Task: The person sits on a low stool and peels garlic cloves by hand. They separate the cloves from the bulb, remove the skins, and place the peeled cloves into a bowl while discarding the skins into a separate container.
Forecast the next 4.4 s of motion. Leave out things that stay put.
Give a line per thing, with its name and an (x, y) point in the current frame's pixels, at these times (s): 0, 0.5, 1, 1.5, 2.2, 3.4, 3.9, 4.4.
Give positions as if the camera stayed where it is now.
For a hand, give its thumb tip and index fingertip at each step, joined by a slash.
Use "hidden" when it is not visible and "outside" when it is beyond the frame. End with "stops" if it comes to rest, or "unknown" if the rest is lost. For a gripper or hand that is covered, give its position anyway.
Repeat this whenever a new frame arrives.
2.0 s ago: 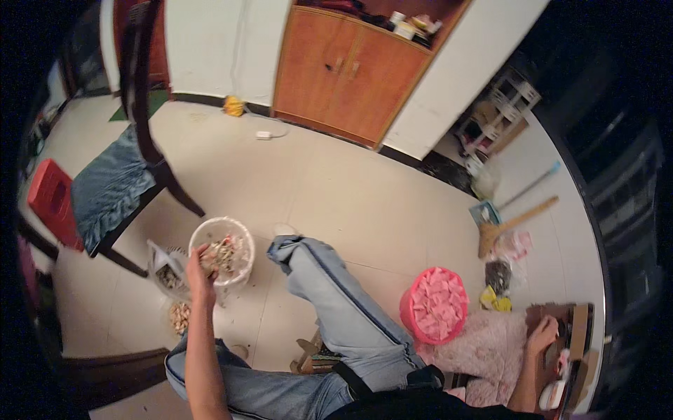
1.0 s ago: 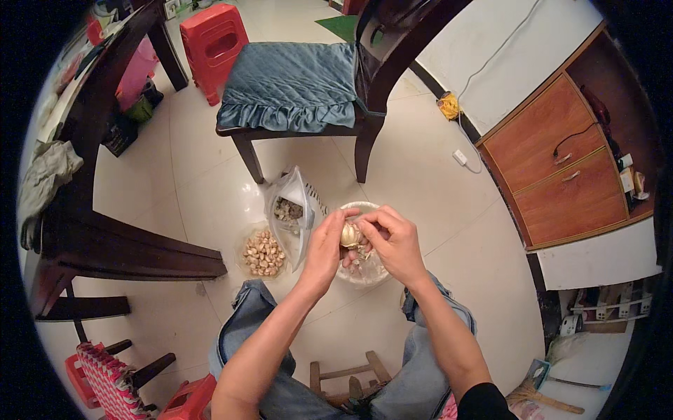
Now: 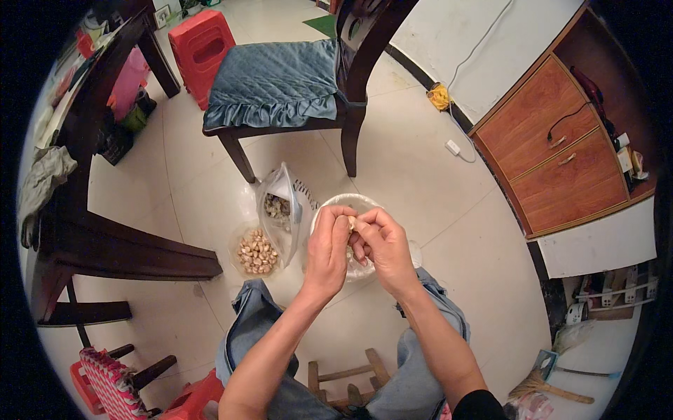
garlic bulb: (350, 224) (350, 223) (349, 223) (348, 222) (331, 217) (332, 220) (346, 231) (341, 226)
loose garlic cloves: hidden hidden hidden hidden (360, 215) (363, 213) (363, 223) (363, 234)
left hand: (342, 219)/(352, 219) (349, 211)/(358, 204) (342, 208)/(358, 206) (335, 204)/(360, 205) (314, 193)/(345, 191) (319, 192)/(338, 182) (340, 202)/(348, 184) (332, 195)/(347, 182)
right hand: (359, 220)/(356, 226) (356, 219)/(358, 219) (357, 213)/(353, 216) (365, 208)/(351, 215) (372, 206)/(359, 208) (375, 204)/(361, 199) (352, 217)/(346, 214) (363, 210)/(352, 219)

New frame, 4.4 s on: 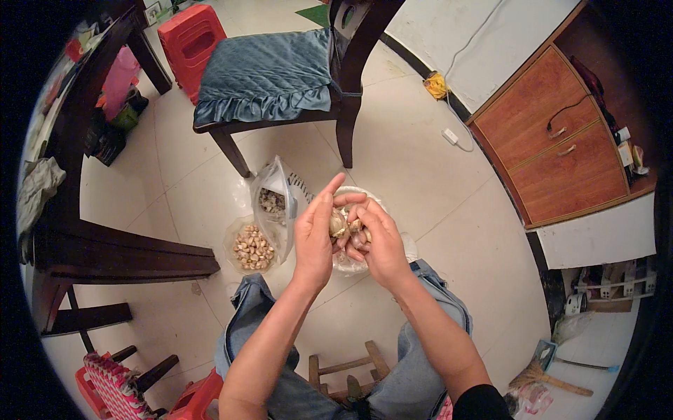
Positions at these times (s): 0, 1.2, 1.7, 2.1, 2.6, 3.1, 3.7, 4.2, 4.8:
garlic bulb: (338, 224) (326, 222) (327, 221) (329, 220) (332, 221) (324, 217) (333, 221) (335, 223) (337, 225)
loose garlic cloves: (361, 231) (366, 217) (362, 210) (367, 217) (370, 214) (368, 208) (369, 210) (369, 212) (373, 217)
left hand: (327, 192)/(343, 177) (350, 209)/(349, 206) (353, 211)/(352, 210) (353, 210)/(352, 212) (359, 210)/(359, 210) (348, 210)/(348, 210) (359, 216)/(358, 212) (356, 215)/(355, 212) (359, 218)/(357, 207)
right hand: (361, 207)/(349, 216) (373, 197)/(365, 209) (370, 198)/(369, 208) (371, 201)/(364, 212) (377, 196)/(371, 206) (377, 199)/(372, 206) (378, 201)/(373, 209) (376, 202)/(372, 212) (378, 197)/(359, 209)

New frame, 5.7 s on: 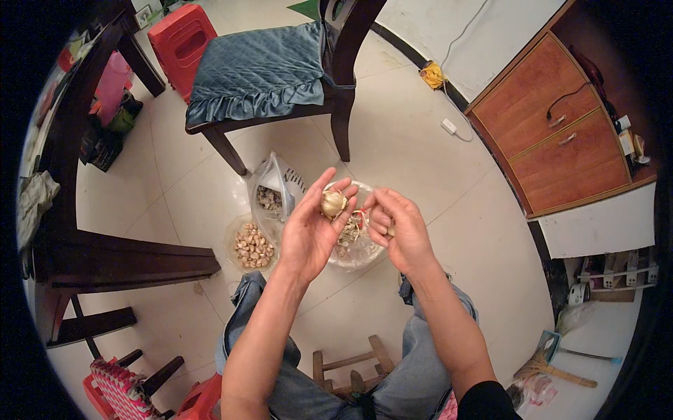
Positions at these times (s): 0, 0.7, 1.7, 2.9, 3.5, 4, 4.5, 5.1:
garlic bulb: (333, 203) (323, 200) (319, 198) (354, 192) (354, 191) (351, 198) (346, 199) (340, 202)
left hand: (316, 186)/(334, 172) (312, 190)/(319, 171) (303, 183)/(313, 164) (357, 200)/(351, 175) (350, 199)/(353, 175) (349, 202)/(356, 191) (332, 190)/(351, 186) (321, 186)/(353, 187)
right hand: (382, 193)/(371, 204) (324, 220)/(314, 219) (352, 196)/(348, 198) (371, 198)/(370, 184) (363, 203)/(367, 195) (358, 207)/(364, 207) (370, 195)/(360, 201) (378, 188)/(368, 202)

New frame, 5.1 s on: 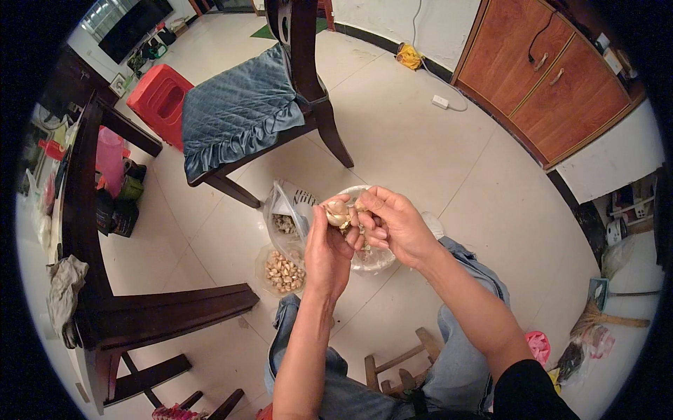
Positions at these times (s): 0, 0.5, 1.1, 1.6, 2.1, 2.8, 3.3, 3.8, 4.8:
garlic bulb: (338, 215) (335, 214) (341, 207) (351, 213) (342, 209) (346, 211) (335, 214) (345, 223) (347, 207)
loose garlic cloves: (360, 206) (370, 206) hidden hidden (369, 231) (371, 230) (377, 220) (374, 221) hidden
left hand: (315, 206)/(346, 197) (313, 206)/(340, 196) (336, 208)/(347, 194) (354, 217)/(357, 202) (341, 213)/(347, 198) (332, 210)/(345, 197) (318, 207)/(335, 201) (331, 208)/(346, 208) (346, 214)/(344, 197)
right hand: (368, 192)/(362, 208) (377, 190)/(369, 196) (355, 206)/(360, 232) (356, 214)/(357, 234) (355, 211)/(355, 230) (362, 217)/(363, 232) (366, 202)/(353, 209) (347, 217)/(352, 212) (361, 202)/(360, 213)

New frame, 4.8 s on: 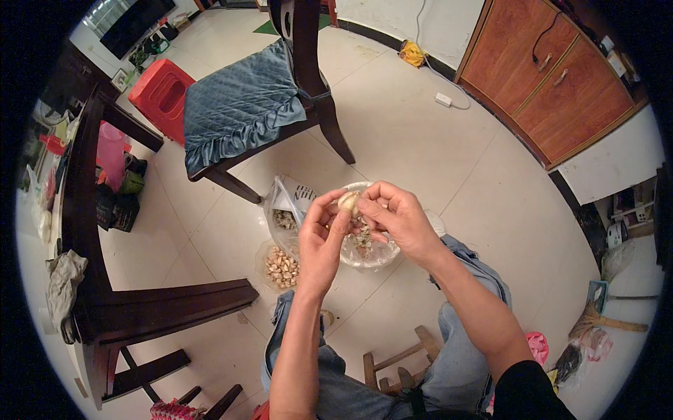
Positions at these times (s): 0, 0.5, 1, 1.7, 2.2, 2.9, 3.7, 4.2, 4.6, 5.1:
garlic bulb: (348, 203) (353, 211) (353, 213) (348, 211) (342, 203) (325, 201) (312, 205) (314, 195) (329, 200) (361, 201)
loose garlic cloves: hidden hidden hidden (364, 212) (375, 207) (385, 198) (304, 260) hidden hidden hidden
left hand: (347, 210)/(346, 193) (355, 223)/(347, 202) (360, 224)/(348, 205) (358, 220)/(347, 194) (346, 210)/(334, 182) (319, 204)/(316, 189) (301, 203)/(307, 193) (313, 196)/(311, 182) (330, 207)/(326, 185) (352, 208)/(347, 197)
right hand: (362, 198)/(361, 209) (366, 199)/(364, 209) (363, 201)/(367, 209) (369, 202)/(362, 208) (378, 190)/(362, 193) (393, 177)/(367, 177) (299, 246)/(298, 246) (324, 207)/(315, 212) (356, 192)/(345, 192) (363, 204)/(360, 195)

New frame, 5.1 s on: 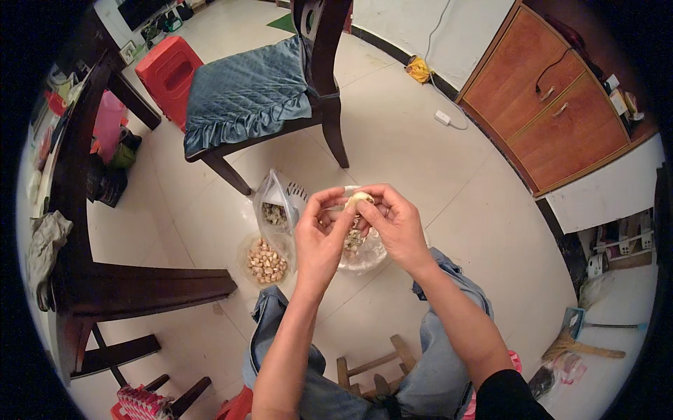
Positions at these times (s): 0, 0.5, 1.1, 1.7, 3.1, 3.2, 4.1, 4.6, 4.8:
garlic bulb: (360, 201) (355, 209) (367, 208) (379, 207) (355, 200) (354, 198) (348, 204) stops
left hand: (351, 205)/(346, 195) (358, 213)/(351, 226) (355, 219)/(356, 227) (340, 204)/(346, 231) (361, 210)/(351, 189) (356, 207)/(348, 188) (336, 209)/(338, 202) (343, 208)/(344, 192) (342, 210)/(340, 195)
right hand: (361, 203)/(359, 195) (364, 206)/(364, 207) (363, 214)/(358, 213) (386, 188)/(365, 203) (367, 189)/(352, 191) (366, 191)/(347, 190) (355, 208)/(352, 192) (362, 205)/(355, 195) (362, 203)/(358, 195)

